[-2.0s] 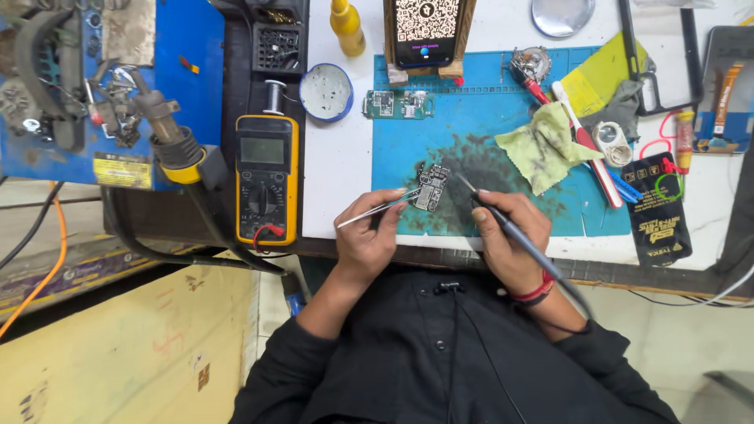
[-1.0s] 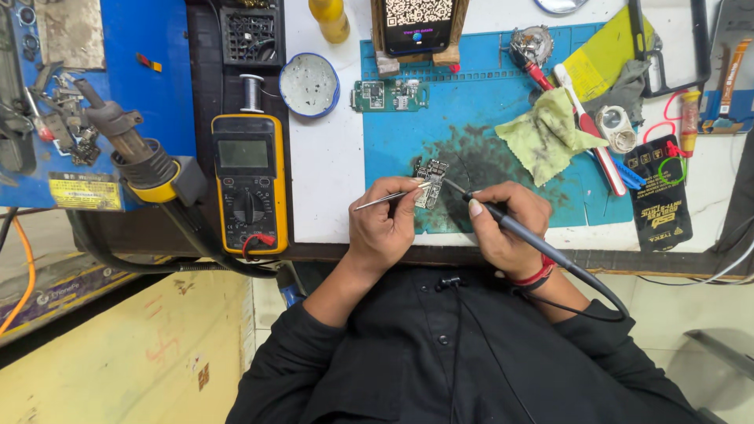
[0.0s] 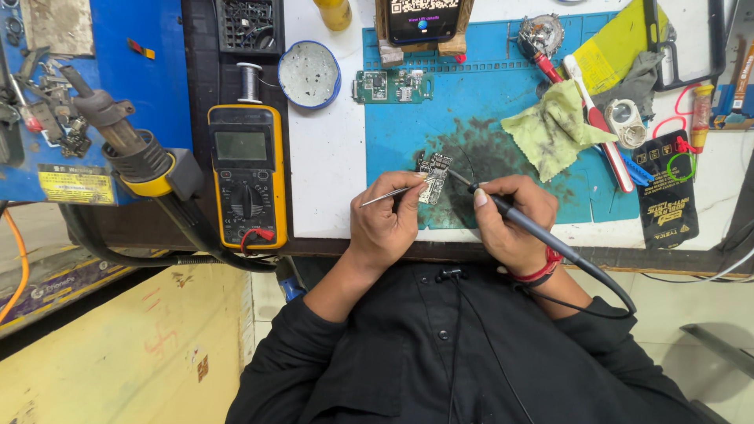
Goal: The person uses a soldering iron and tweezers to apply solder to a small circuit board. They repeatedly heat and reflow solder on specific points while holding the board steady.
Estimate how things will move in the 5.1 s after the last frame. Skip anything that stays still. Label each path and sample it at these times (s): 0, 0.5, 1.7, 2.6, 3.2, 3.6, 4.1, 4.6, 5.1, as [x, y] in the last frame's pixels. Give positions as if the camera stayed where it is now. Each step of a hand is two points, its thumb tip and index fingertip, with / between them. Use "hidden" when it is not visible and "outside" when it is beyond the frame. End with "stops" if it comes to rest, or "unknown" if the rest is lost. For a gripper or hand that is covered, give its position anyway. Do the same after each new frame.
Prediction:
grey soldering iron: [520, 219] [518, 220] [517, 219] [515, 220] [513, 221] [513, 222] [516, 230] [471, 241] [453, 206]
metal tweezers: [395, 193] [394, 194] [393, 193] [393, 192] [392, 192] [393, 192] [372, 200] [350, 200] [345, 189]
small black circuit board: [434, 178] [433, 178] [432, 178] [432, 175] [433, 176] [432, 177] [430, 185] [423, 190] [417, 164]
left hand: [422, 184]/[416, 177] [422, 184]/[416, 179] [421, 184]/[414, 177] [422, 183]/[415, 176] [421, 183]/[414, 177] [421, 184]/[414, 177] [405, 193]/[396, 186] [372, 197]/[364, 188] [370, 184]/[361, 176]
right hand: [480, 191]/[487, 189] [480, 192]/[487, 189] [478, 193]/[484, 191] [476, 192]/[482, 190] [475, 194]/[481, 192] [476, 197]/[482, 193] [489, 198]/[496, 188] [447, 215]/[440, 192] [426, 186]/[446, 154]

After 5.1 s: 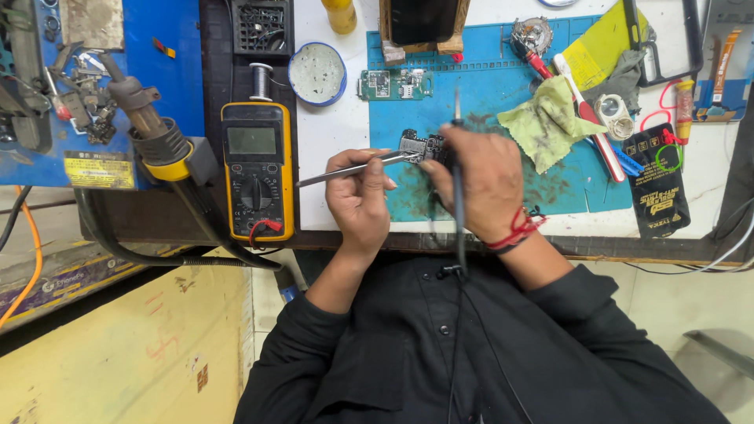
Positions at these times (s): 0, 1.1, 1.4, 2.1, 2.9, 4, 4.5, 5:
grey soldering iron: [457, 183] [492, 193] [492, 194] [491, 193] [489, 190] [486, 190] [494, 188] [479, 197]
metal tweezers: [353, 170] [382, 162] [382, 163] [382, 162] [382, 162] [381, 162] [381, 163] [302, 104]
left hand: [377, 165]/[369, 158] [410, 152]/[405, 149] [411, 153]/[405, 149] [411, 152]/[406, 149] [411, 153]/[406, 149] [409, 153]/[404, 149] [410, 155]/[403, 151] [323, 92]/[316, 82]
right hand: [430, 165]/[449, 132] [457, 169]/[463, 166] [457, 171]/[463, 167] [458, 171]/[464, 168] [457, 168]/[463, 165] [454, 168]/[460, 163] [454, 164]/[461, 149] [440, 177]/[450, 147]

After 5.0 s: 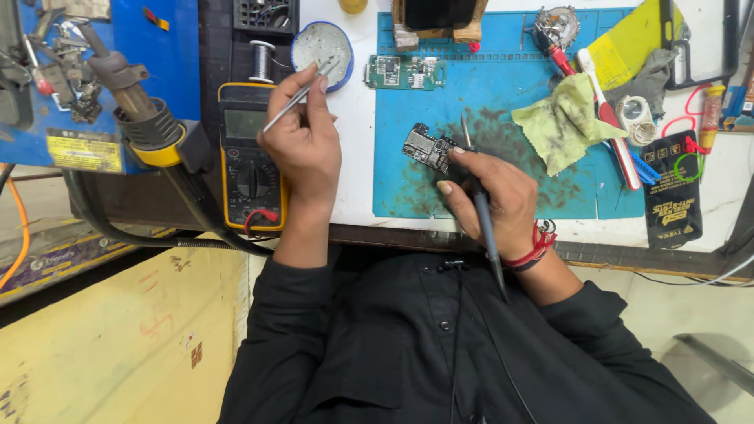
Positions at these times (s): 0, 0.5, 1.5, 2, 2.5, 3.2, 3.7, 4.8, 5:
grey soldering iron: [482, 206] [489, 204] [508, 200] [501, 205] [500, 205] [496, 206] stops
metal tweezers: [299, 95] [303, 92] [352, 147] [382, 155] stops
left hand: [322, 83]/[315, 72] [324, 76]/[321, 70] [385, 137]/[381, 134] [413, 149]/[407, 149] [411, 148]/[405, 148] stops
right hand: [442, 181]/[456, 151] [450, 179]/[464, 150] [473, 170]/[485, 154] [467, 177]/[474, 175] [464, 177]/[471, 174] [462, 178]/[468, 175] stops

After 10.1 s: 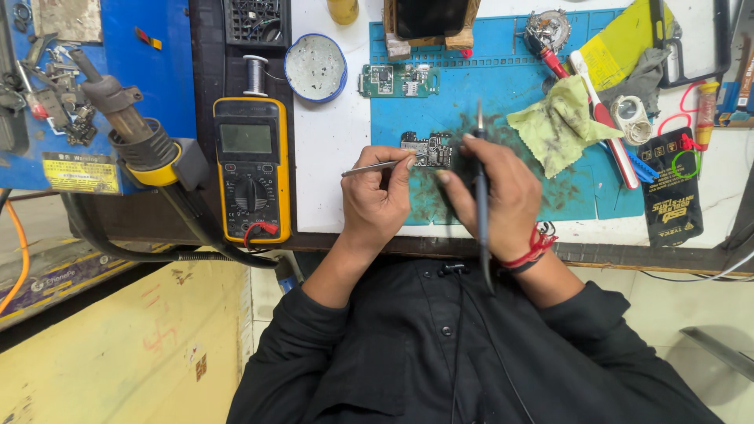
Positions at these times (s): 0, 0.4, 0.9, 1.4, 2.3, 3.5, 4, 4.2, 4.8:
grey soldering iron: [482, 198] [470, 197] [499, 206] [494, 203] [494, 209] [493, 209] [493, 209] [493, 209] [495, 201]
small black circuit board: [425, 148] [426, 167] [427, 164] [428, 162] [425, 170] stops
right hand: [448, 172]/[466, 142] [450, 170]/[453, 140] [466, 179]/[472, 174] [460, 177]/[467, 171] [462, 184]/[468, 176] [461, 184]/[466, 177] [460, 184]/[465, 178] [460, 184]/[465, 177] [458, 181]/[469, 171]

